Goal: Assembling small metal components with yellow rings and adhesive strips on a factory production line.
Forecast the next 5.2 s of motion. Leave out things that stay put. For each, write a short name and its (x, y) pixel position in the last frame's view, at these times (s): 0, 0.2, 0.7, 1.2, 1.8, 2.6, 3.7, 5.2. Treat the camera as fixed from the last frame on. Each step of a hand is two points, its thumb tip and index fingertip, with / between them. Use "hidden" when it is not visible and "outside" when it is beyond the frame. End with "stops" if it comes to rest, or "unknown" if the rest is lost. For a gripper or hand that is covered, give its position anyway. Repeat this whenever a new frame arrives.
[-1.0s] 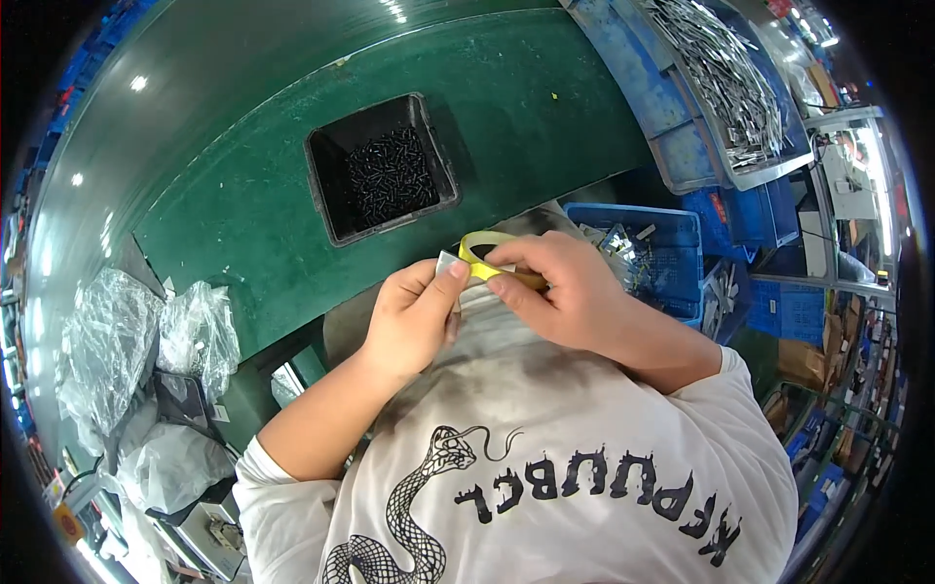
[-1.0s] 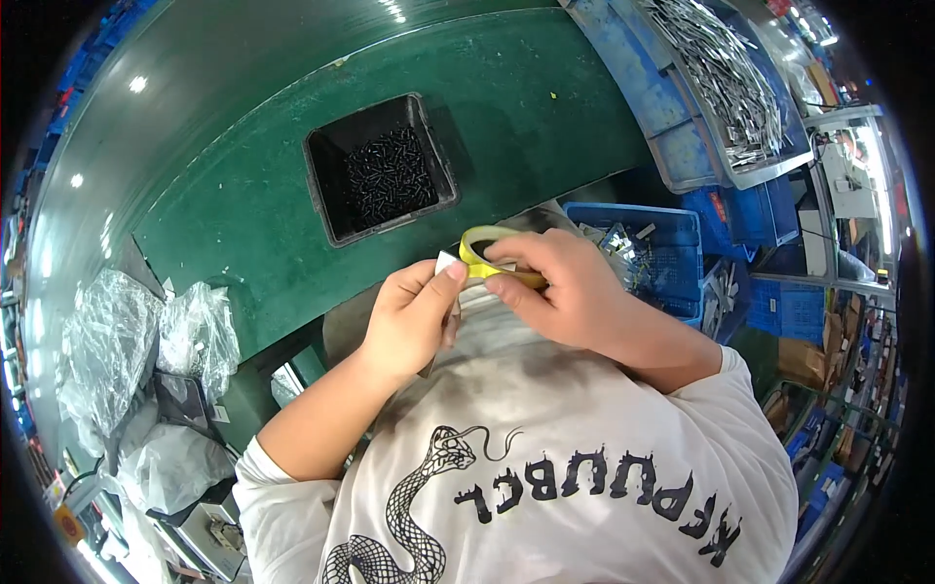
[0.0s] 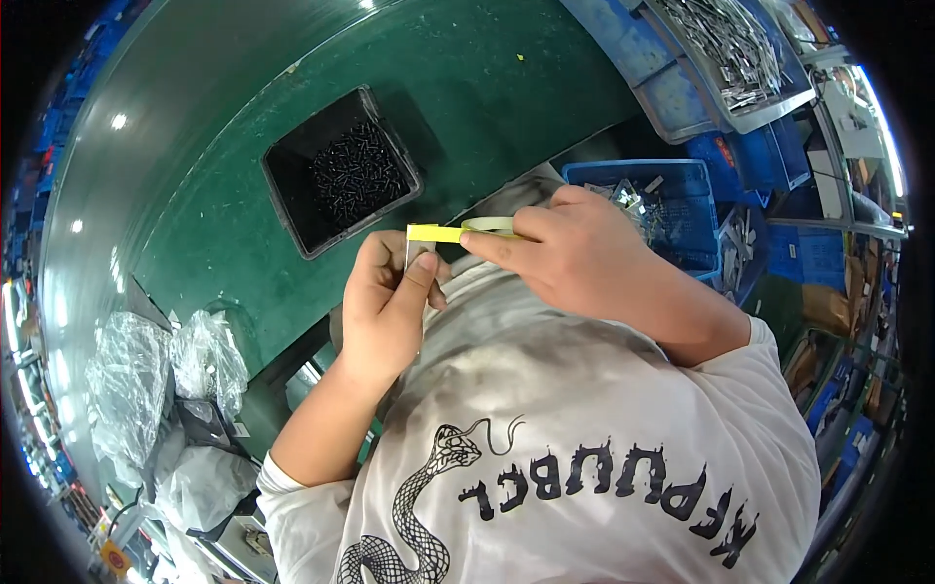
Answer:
yellow tape roll: (504, 228) (503, 229) (506, 238) (524, 226) (514, 229) (422, 124) (412, 124) (465, 117)
flat metal strip: (419, 270) (419, 273) (431, 265) (430, 282) (424, 295) (374, 240) (370, 226) (630, 252)
left hand: (428, 256)/(427, 246) (440, 265)/(420, 248) (438, 270)/(427, 254) (423, 265)/(425, 257) (412, 262)/(415, 257) (345, 143)/(369, 160) (344, 136)/(358, 158) (536, 316)/(538, 225)
right hand: (518, 261)/(475, 241) (515, 262)/(475, 241) (513, 279)/(475, 253) (523, 272)/(485, 243) (516, 272)/(475, 245) (443, 150)/(417, 147) (428, 144)/(405, 139) (617, 247)/(608, 223)

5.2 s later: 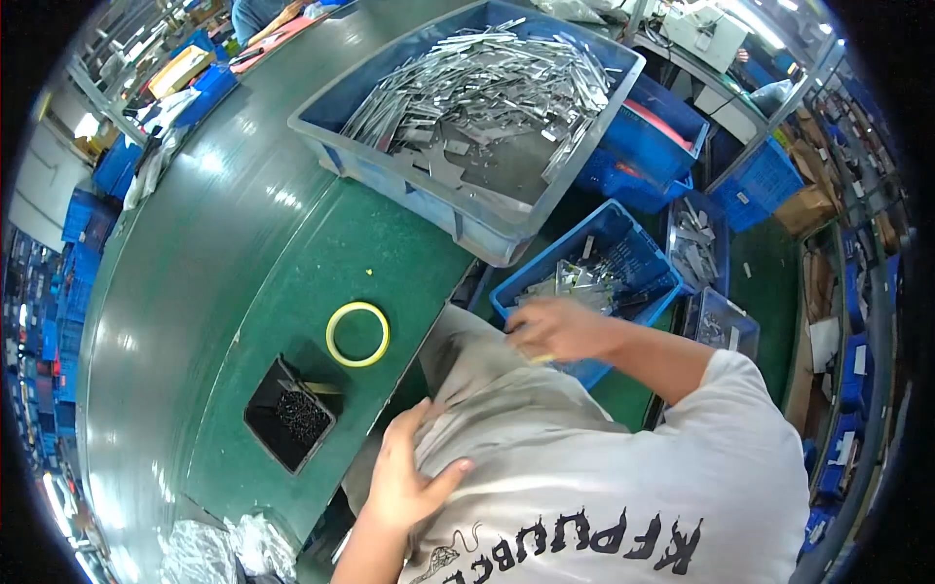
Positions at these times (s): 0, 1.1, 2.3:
left hand: (459, 460)/(420, 403) (405, 469)/(392, 467) (375, 458)/(364, 451)
right hand: (528, 360)/(510, 347) (522, 107)/(525, 103) (361, 374)/(358, 351)

